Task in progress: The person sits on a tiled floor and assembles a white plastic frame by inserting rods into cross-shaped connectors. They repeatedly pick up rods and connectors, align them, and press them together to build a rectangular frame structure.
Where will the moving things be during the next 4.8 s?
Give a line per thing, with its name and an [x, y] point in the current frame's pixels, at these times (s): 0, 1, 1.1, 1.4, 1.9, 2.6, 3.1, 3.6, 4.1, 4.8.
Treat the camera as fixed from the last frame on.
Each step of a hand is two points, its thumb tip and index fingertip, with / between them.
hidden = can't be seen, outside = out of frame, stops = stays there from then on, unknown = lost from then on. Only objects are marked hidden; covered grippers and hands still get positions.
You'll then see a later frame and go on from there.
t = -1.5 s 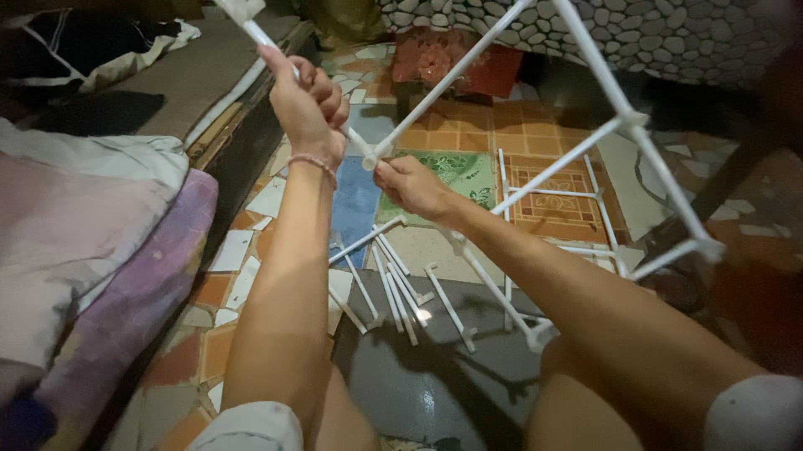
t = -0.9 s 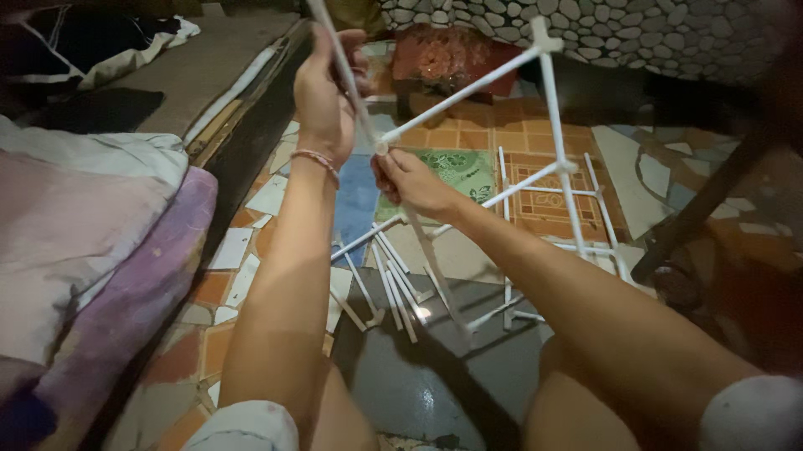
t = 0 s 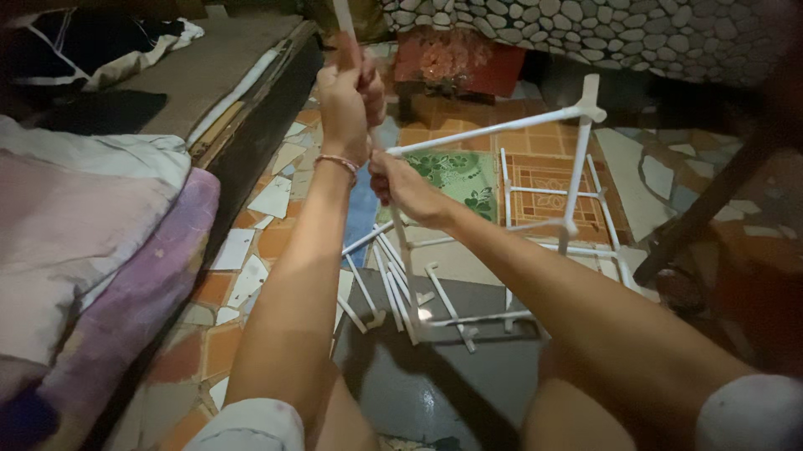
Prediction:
white plastic rod frame: [487, 219] [471, 201] [476, 201] [487, 213] [487, 213] [509, 226] [595, 211] [606, 213] stops
white rod with end connector: [369, 238] [369, 238] [369, 238] [369, 238] [369, 238] [369, 238] [369, 238] [369, 238] [369, 238] [408, 212]
plain white rod: [350, 313] [350, 313] [350, 313] [350, 313] [350, 313] [350, 313] [350, 313] [350, 313] [350, 313] [386, 249]
left hand: [358, 57]/[361, 83] [333, 31]/[350, 77] [327, 34]/[348, 80] [332, 32]/[353, 73] [343, 39]/[360, 83] [303, 102]/[336, 128] [352, 187]/[378, 203] [312, 199]/[321, 200] [328, 276]/[328, 284] [383, 262]/[376, 265]
right hand: [374, 155]/[381, 177] [373, 154]/[384, 172] [379, 147]/[385, 172] [372, 140]/[375, 166] [376, 144]/[380, 169] [575, 39]/[524, 47] [555, 31]/[536, 75] [584, 31]/[561, 75] [593, 28]/[568, 73] [588, 33]/[557, 71]

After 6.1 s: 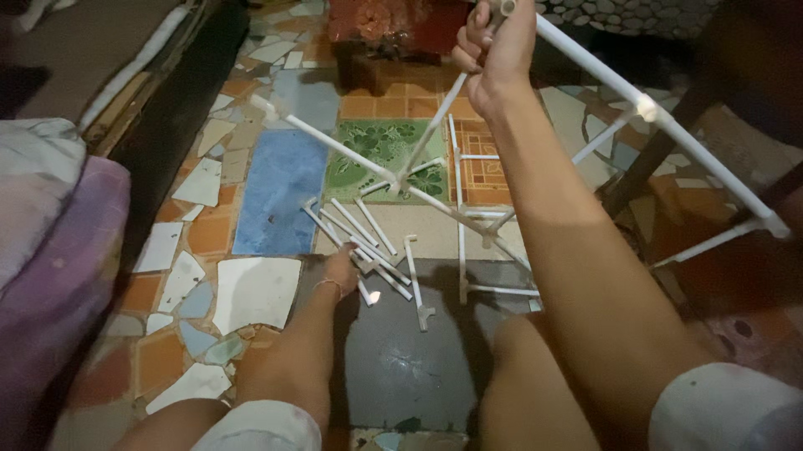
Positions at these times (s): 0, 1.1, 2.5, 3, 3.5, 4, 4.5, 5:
white plastic rod frame: [546, 182] [547, 187] [519, 181] [489, 180] [454, 180] [436, 180] [413, 194] [417, 198]
white rod with cross connector: [381, 263] [389, 260] [369, 216] [338, 224] [301, 200] [286, 184] [369, 37] [482, 5]
left hand: [358, 255]/[353, 257] [395, 271]/[397, 263] [354, 163]/[356, 158] [334, 150]/[328, 149] [322, 121]/[286, 97] [312, 100]/[277, 80] outside outside
right hand: outside/[491, 27] outside/[494, 26] outside/[506, 29] outside/[518, 23] [562, 37]/[535, 52] [552, 65]/[532, 70] [526, 87]/[510, 90] [520, 92]/[507, 107]

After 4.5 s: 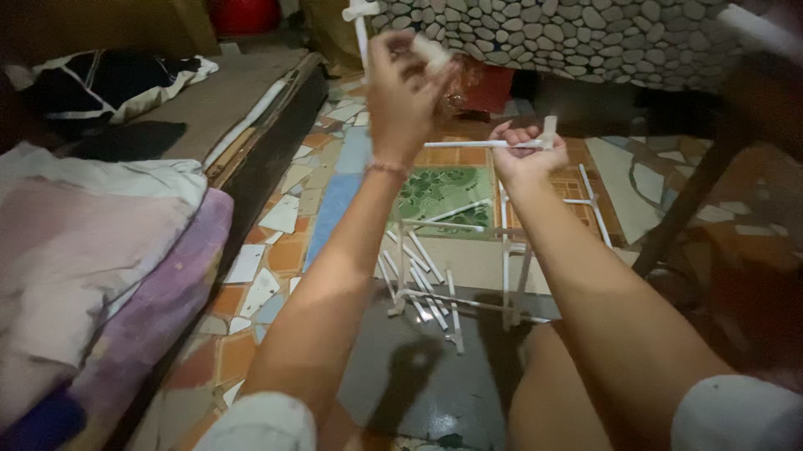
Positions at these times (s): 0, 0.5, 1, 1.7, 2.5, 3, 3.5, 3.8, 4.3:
white rod with cross connector: [424, 100] [502, 76] [522, 58] [533, 52] [561, 38] [562, 44] [554, 44] [559, 45] [518, 39]
left hand: [457, 62]/[413, 34] outside/[521, 4] outside/[524, 2] [543, 59]/[534, 70] [571, 45]/[565, 57] [570, 49]/[563, 63] [567, 54]/[560, 65] [572, 57]/[562, 66] outside/[516, 24]
right hand: [552, 134]/[538, 136] [546, 138]/[535, 150] [545, 137]/[532, 150] [545, 140]/[534, 152] [543, 142]/[534, 153] [543, 138]/[531, 147] [541, 142]/[530, 140] [543, 135]/[531, 138] [556, 123]/[545, 137]

